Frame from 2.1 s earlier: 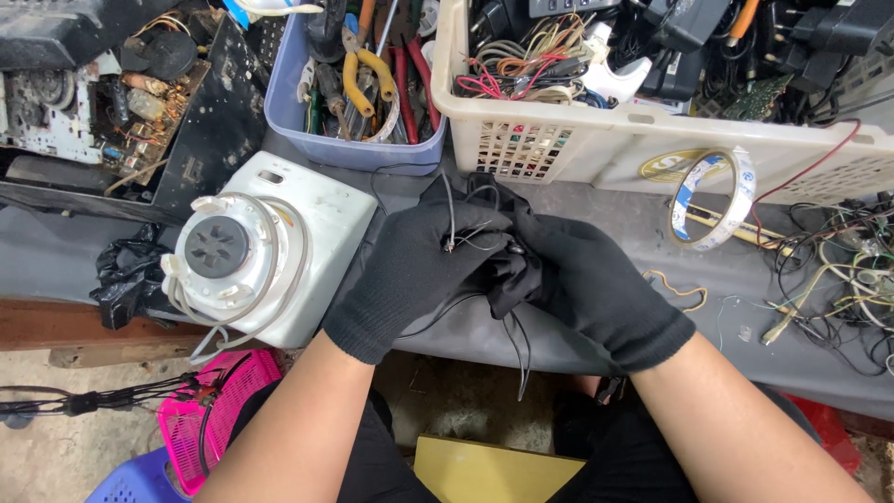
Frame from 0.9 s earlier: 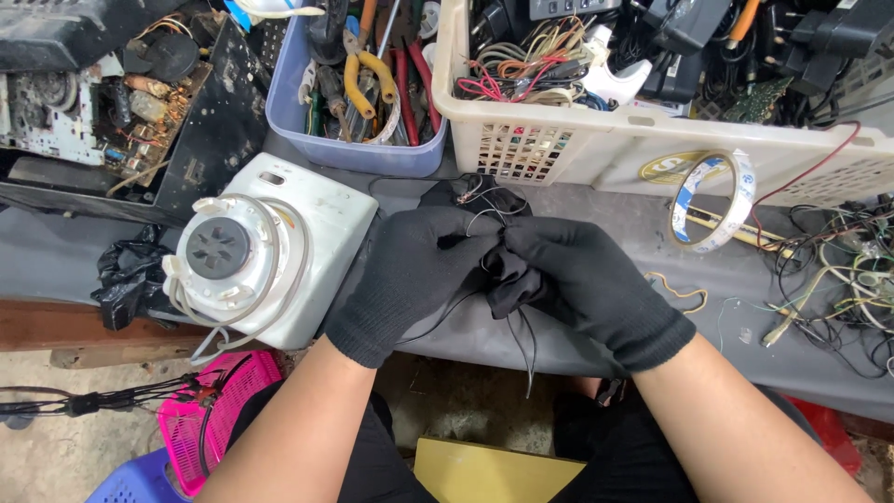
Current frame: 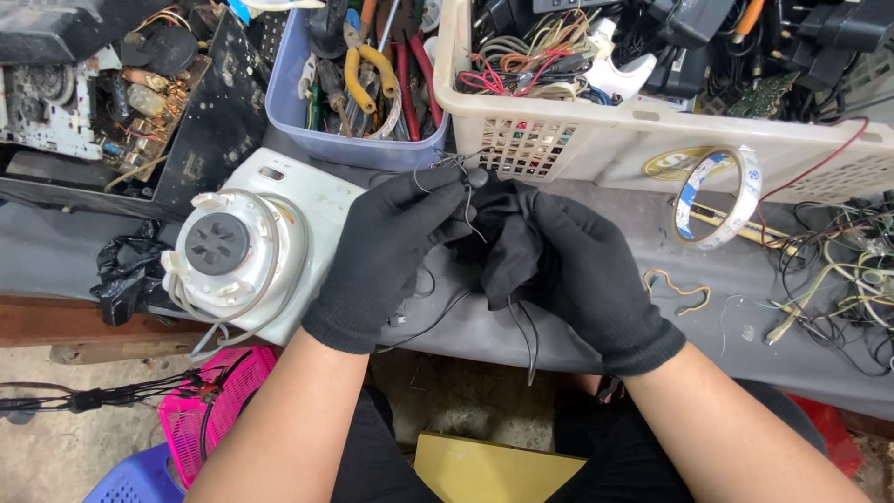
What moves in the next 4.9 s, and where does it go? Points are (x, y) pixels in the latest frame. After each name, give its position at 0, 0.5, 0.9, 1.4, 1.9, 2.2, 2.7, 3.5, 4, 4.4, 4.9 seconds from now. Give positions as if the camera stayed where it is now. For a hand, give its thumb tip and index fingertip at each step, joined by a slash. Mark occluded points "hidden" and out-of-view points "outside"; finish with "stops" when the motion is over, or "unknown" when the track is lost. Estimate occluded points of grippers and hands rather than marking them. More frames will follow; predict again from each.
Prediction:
black cloth: (508, 249) (496, 246) (491, 250) (495, 250) (502, 253) (501, 265) (501, 265) (494, 261) (507, 264) (506, 265) (490, 262)
black wired earphones: (461, 193) (450, 179) (454, 215) (463, 213) (462, 186) (466, 173) (476, 188) (467, 179) (461, 212) (476, 202) (473, 204)
left hand: (460, 190)/(462, 174) (443, 184)/(452, 163) (430, 174)/(437, 153) (448, 171)/(469, 168) (476, 203)/(472, 155) (485, 205)/(473, 155) (480, 190)/(470, 163) (459, 175)/(459, 164) (466, 177)/(478, 183) (466, 195)/(485, 187) (444, 175)/(461, 158)
right hand: (531, 205)/(518, 202) (533, 236)/(484, 216) (483, 261)/(459, 274) (483, 249)/(485, 275) (520, 254)/(510, 224) (481, 262)/(487, 283) (505, 242)/(516, 275) (497, 244)/(498, 282) (505, 236)/(500, 264) (491, 279)/(475, 242) (489, 262)/(476, 267)

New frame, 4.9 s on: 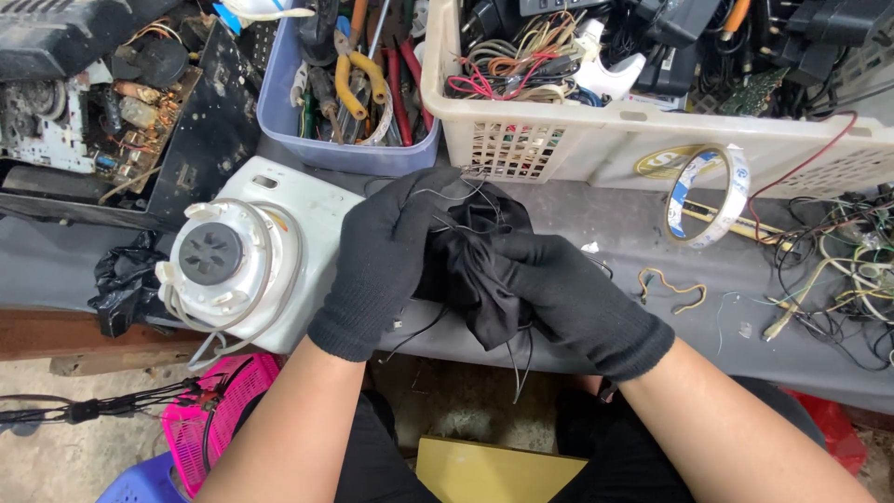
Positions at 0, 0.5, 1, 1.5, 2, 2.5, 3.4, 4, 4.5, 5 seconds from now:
black cloth: (483, 265) (489, 268) (541, 236) (558, 210) (561, 215) (561, 238) (588, 212) (546, 222) (576, 221) (566, 206)
black wired earphones: (458, 210) (468, 213) (420, 210) (440, 251) (460, 292) stops
thin grey wire: (520, 363) (520, 363) (520, 363) (564, 380) (602, 394) (635, 406) (504, 323) (492, 323) (547, 313) (537, 294)
left hand: (434, 180)/(451, 162) (452, 181)/(462, 165) (406, 183)/(419, 159) (478, 246)/(486, 220) (459, 289)/(456, 235) (623, 404)/(609, 363) (496, 225)/(497, 231) (502, 224)/(506, 210) (570, 261)/(564, 222) (534, 251)/(538, 239)
right hand: (481, 265)/(470, 270) (478, 260)/(475, 253) (624, 206)/(610, 188) (492, 249)/(477, 237) (504, 254)/(495, 251) (553, 243)/(539, 230) (539, 239)/(548, 216) (529, 205)/(520, 212) (529, 229)/(532, 223) (529, 216)/(518, 215)

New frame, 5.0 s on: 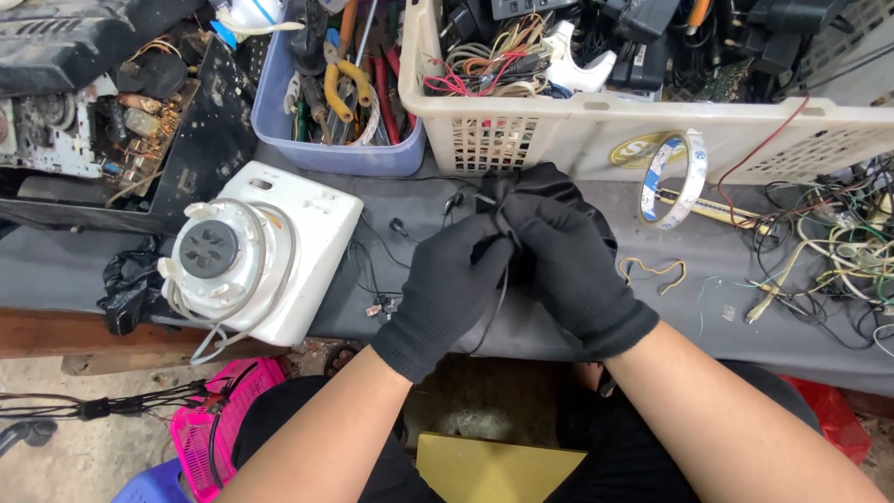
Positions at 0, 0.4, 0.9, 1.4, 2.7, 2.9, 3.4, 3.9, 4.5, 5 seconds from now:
black cloth: (538, 196) (526, 207) (512, 222) (509, 227) (500, 239) (502, 243) (496, 244) (498, 240) (492, 244) (504, 242)
thin grey wire: (503, 272) (484, 269) (515, 277) (510, 280) (438, 282) (411, 183) (412, 184) (416, 195) (340, 179) (342, 330)
left hand: (508, 238)/(512, 227) (487, 228)/(487, 220) (484, 205)/(488, 204) (475, 197)/(472, 208) (459, 171)/(462, 185) (368, 142)/(377, 152) (402, 157)/(420, 165) (462, 176)/(472, 194) (408, 163)/(439, 182) (372, 162)/(412, 197)
right hand: (503, 206)/(494, 207) (480, 201)/(469, 212) (502, 205)/(493, 217) (489, 208)/(508, 249) (480, 207)/(504, 249) (480, 211)/(489, 247) (478, 208)/(495, 246) (475, 215)/(499, 251) (479, 212)/(498, 245) (521, 214)/(530, 199)

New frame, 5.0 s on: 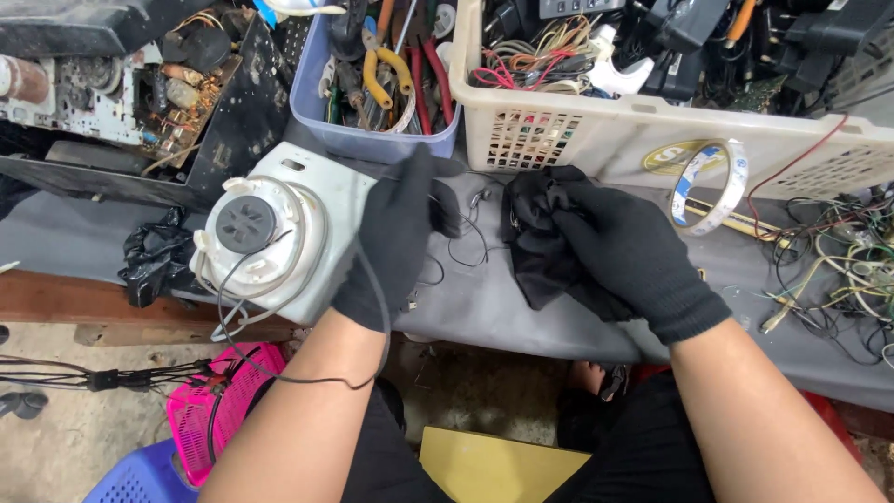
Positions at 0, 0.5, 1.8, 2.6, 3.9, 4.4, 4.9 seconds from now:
black cloth: (545, 238) (578, 217) stops
thin grey wire: (380, 314) (465, 406) (521, 261) (528, 249) (513, 224) (512, 238) (537, 231)
left hand: (419, 150)/(454, 187) (505, 191)/(503, 171) (510, 190)/(507, 175) (511, 238)/(515, 211) (499, 176)/(502, 213) (524, 187)/(537, 173) (539, 219)/(521, 162)
right hand: (558, 212)/(565, 198) (537, 229)/(543, 188) (519, 220)/(514, 254) (526, 220)/(523, 232) (514, 227)/(528, 271) (512, 228)/(514, 270) (537, 200)/(517, 228)

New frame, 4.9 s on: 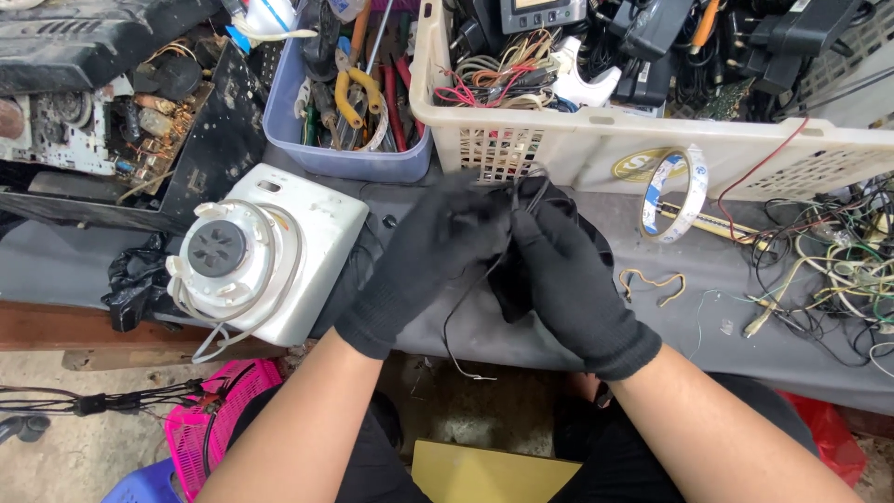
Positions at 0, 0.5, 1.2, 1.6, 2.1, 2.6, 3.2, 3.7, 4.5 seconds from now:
thin grey wire: (503, 245) (505, 248) (497, 213) (499, 208) (490, 215) (488, 258) (497, 268) (552, 295) (643, 298)
left hand: (503, 232)/(486, 176) (480, 250)/(484, 257) (469, 209)/(483, 222) (501, 232)/(515, 217) (489, 215)/(490, 219) (479, 269)/(514, 217) (491, 283)/(497, 244) (542, 297)/(539, 262) (626, 307)/(610, 295)
right hand: (500, 213)/(483, 241) (523, 201)/(513, 218) (498, 221)/(498, 256) (501, 217)/(497, 266) (485, 231)/(485, 278) (479, 260)/(486, 275) (481, 267)/(490, 278) (563, 295)/(564, 296) (679, 292)/(671, 313)

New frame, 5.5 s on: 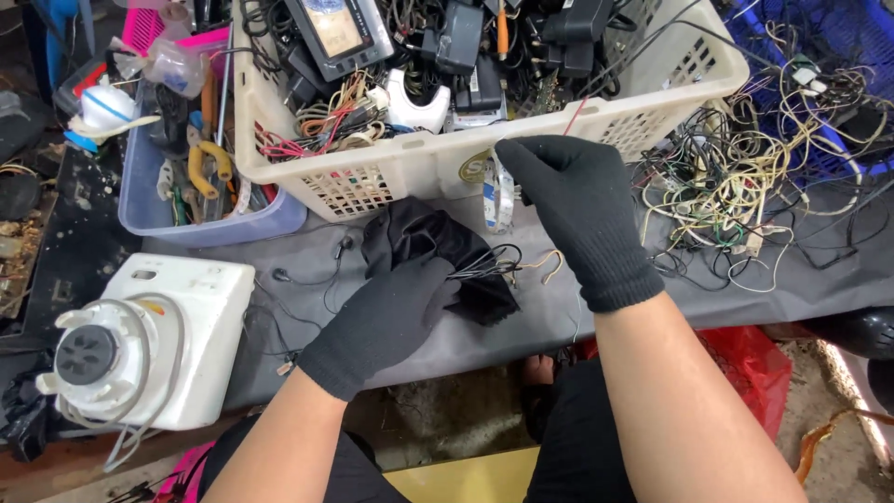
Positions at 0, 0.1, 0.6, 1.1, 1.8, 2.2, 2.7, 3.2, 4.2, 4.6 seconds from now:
thin grey wire: (482, 264) (477, 264) (418, 229) (399, 213) (404, 210) (402, 212) (399, 216) (408, 234) (387, 247) (384, 270)
roll of clear tape with blue and white core: (499, 189) (497, 188) (493, 187) (480, 214) (406, 257) (407, 260) (409, 267) (433, 259) (421, 277) (408, 256)
left hand: (451, 306)/(445, 282) (447, 298)/(442, 278) (395, 272)/(387, 242) (393, 256)/(382, 250) (396, 247)/(395, 243) (389, 241)/(395, 248) (369, 229)/(392, 250) (378, 240)/(360, 283) (398, 275)/(412, 274) (401, 287)/(415, 246)
right hand: (502, 143)/(505, 152) (503, 143)/(506, 148) (499, 140)/(500, 147) (469, 180)/(464, 196) (387, 230)/(391, 232) (387, 231)/(392, 232) (384, 244)/(390, 240) (425, 245)/(431, 195) (418, 254)/(405, 240) (413, 266)/(407, 253)

